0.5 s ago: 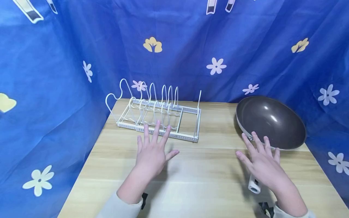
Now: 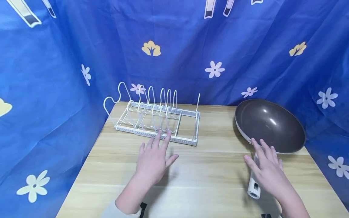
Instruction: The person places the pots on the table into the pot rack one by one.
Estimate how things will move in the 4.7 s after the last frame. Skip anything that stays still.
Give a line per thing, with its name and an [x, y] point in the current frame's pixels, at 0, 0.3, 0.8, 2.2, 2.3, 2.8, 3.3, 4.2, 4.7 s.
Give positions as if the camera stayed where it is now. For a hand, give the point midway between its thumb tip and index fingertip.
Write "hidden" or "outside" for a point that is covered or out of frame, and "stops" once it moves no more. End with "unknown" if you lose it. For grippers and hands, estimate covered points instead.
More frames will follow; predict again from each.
white wok with dark interior: [269, 127] [269, 127] [269, 127] [270, 128] [270, 128] [275, 130] [275, 120] [263, 112] [246, 112]
left hand: [166, 143] [175, 150] [209, 159] [252, 186] [251, 185] [244, 187] [239, 192] [225, 192] [222, 197]
right hand: [241, 148] [255, 150] [256, 156] [245, 159] [245, 159] [242, 161] [238, 159] [224, 156] [216, 156]

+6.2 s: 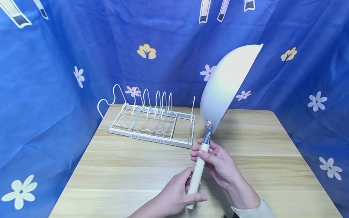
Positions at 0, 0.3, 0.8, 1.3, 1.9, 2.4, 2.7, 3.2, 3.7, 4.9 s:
white wok with dark interior: [227, 87] [218, 79] [207, 69] [189, 72] [179, 88] [179, 98] [179, 102] [179, 104] [177, 106] [177, 107]
left hand: [196, 187] [190, 183] [180, 182] [172, 191] [173, 194] [175, 194] [175, 193] [176, 192] [176, 195] [174, 188]
right hand: [188, 148] [182, 147] [170, 148] [159, 155] [158, 159] [162, 161] [162, 160] [163, 160] [162, 161] [165, 160]

